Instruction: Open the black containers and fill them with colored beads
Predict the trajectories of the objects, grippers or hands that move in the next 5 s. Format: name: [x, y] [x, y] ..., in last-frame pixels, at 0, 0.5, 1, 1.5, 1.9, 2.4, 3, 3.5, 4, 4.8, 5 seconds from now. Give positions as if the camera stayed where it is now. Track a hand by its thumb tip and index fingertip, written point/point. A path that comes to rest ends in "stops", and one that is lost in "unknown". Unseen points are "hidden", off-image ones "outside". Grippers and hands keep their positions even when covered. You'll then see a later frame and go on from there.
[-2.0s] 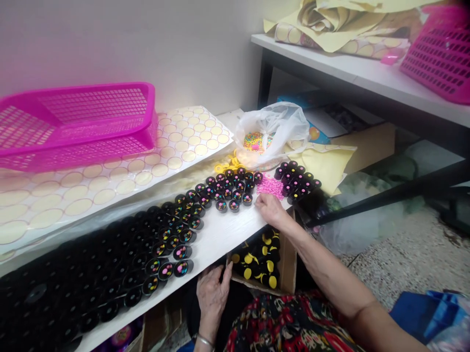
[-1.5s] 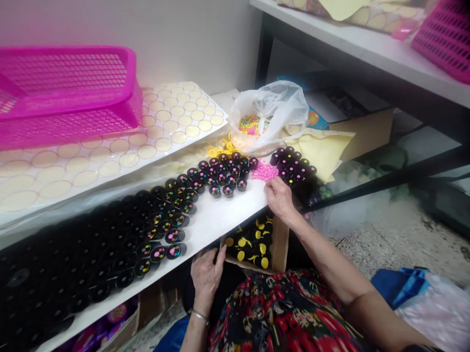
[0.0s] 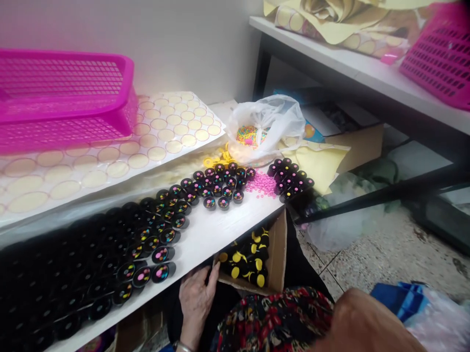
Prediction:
right hand: [262, 204]/[264, 213] [265, 198]/[262, 200] [251, 209]/[248, 215] [253, 204]/[250, 206] [252, 201]/[251, 203] [252, 200]/[250, 205] [247, 181]/[244, 183] [243, 180]/[241, 184] [242, 181]/[241, 184] [254, 179]/[251, 183] [254, 190]/[251, 193]

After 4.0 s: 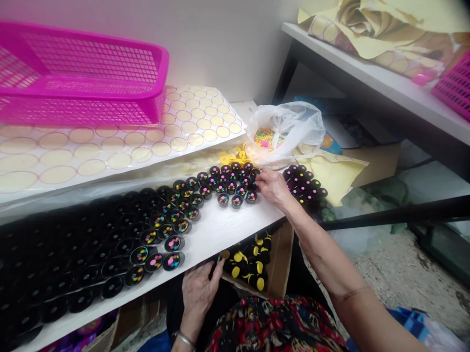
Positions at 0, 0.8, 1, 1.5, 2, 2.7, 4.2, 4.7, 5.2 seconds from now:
round black container with beads: [250, 197] [250, 197] [250, 197] [250, 197] [250, 197] [250, 197] [250, 197] [252, 197] [257, 207]
right hand: [257, 182]/[255, 184] [270, 181]/[266, 184] [268, 192]/[263, 195] [266, 196]/[264, 201] [260, 205]/[259, 210] [262, 207]/[259, 215] [274, 204]/[269, 206] [250, 201]/[251, 196] [257, 213]/[258, 208]

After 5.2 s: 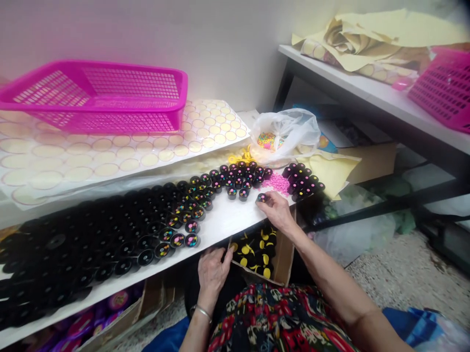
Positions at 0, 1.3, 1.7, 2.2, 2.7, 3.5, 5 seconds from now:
yellow plastic lid with tab: hidden hidden hidden hidden hidden [261, 178] [267, 207]
left hand: [231, 250]/[226, 254] [229, 251]/[224, 261] [228, 256]/[225, 264] [222, 260]/[222, 267] [227, 253]/[225, 255] [247, 206]/[249, 202] [266, 200]/[266, 208]
right hand: [261, 203]/[262, 199] [256, 284]/[261, 278] [257, 279]/[261, 274] [245, 240]/[247, 236] [244, 159]/[245, 160] [270, 172]/[264, 174] [270, 212]/[266, 208]

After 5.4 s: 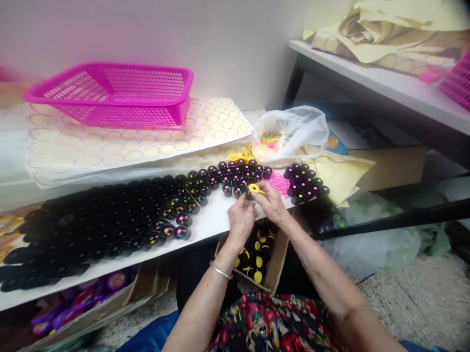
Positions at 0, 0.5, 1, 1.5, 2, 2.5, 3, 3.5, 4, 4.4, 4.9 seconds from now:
round black container with beads: [250, 195] [252, 206] [251, 207] [249, 208] [250, 209] [251, 211] [252, 210] [250, 211] [256, 238] [265, 249] [262, 254]
yellow plastic lid with tab: [254, 189] [253, 202] [251, 203] [251, 204] [251, 207] [252, 208] [254, 206] [251, 209] [257, 235] [265, 248] [262, 252]
left hand: [254, 203]/[253, 196] [252, 210]/[252, 213] [252, 213]/[253, 214] [251, 205]/[251, 199] [252, 202]/[251, 200] [252, 200]/[252, 203] [252, 199]/[250, 206] [256, 223]/[254, 206] [261, 242]/[263, 232] [273, 253]/[273, 250] [269, 261]/[270, 251]
right hand: [254, 194]/[254, 189] [254, 210]/[252, 202] [252, 209]/[252, 207] [252, 212]/[248, 205] [253, 200]/[250, 203] [252, 201]/[251, 200] [248, 209]/[249, 206] [249, 209]/[251, 208] [269, 251]/[264, 228] [264, 266]/[256, 243] [265, 264]/[255, 243]

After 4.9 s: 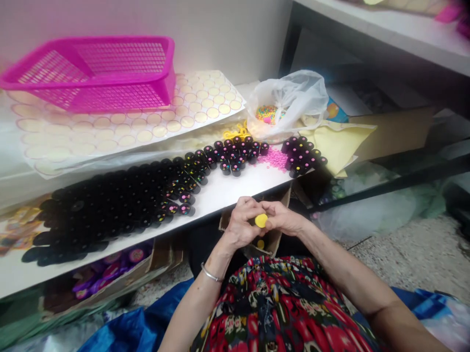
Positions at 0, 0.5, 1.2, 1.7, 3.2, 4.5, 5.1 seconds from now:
round black container with beads: [236, 170] [236, 170] [234, 169] [238, 173] [244, 175] [244, 179] [243, 181]
left hand: [267, 227]/[268, 219] [244, 205]/[250, 193] [239, 171]/[236, 177] [240, 176]/[237, 182] [233, 169]/[236, 179] [243, 168]/[245, 172] [242, 170]/[244, 171]
right hand: [263, 229]/[253, 213] [253, 224]/[253, 209] [263, 152]/[261, 156] [238, 127]/[233, 126] [245, 177]/[241, 172] [245, 168]/[242, 172] [240, 167]/[245, 171]

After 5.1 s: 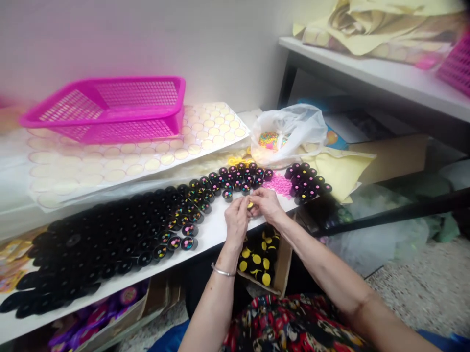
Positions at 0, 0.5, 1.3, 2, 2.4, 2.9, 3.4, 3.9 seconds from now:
round black container with beads: [250, 208] [258, 220] [263, 250] hidden hidden hidden hidden hidden
round black container with beads: [246, 190] [246, 190] [246, 190] [242, 184] [243, 194] [237, 193] [244, 197] [245, 196]
yellow plastic lid with tab: [250, 205] [259, 217] hidden hidden hidden hidden hidden hidden
yellow plastic lid with tab: hidden hidden hidden [248, 149] [248, 151] [246, 191] [248, 194] [247, 195]
left hand: [250, 198]/[250, 197] [266, 223]/[265, 211] [277, 258]/[275, 248] [248, 191]/[241, 187] [246, 200]/[245, 199] [243, 187]/[247, 191] [245, 192]/[244, 193] [243, 192]/[244, 196]
right hand: [247, 194]/[252, 198] [271, 216]/[265, 209] [263, 249]/[262, 239] [254, 155]/[251, 158] [254, 152]/[251, 154] [252, 193]/[250, 196] [245, 199]/[242, 194] [246, 197]/[242, 198]

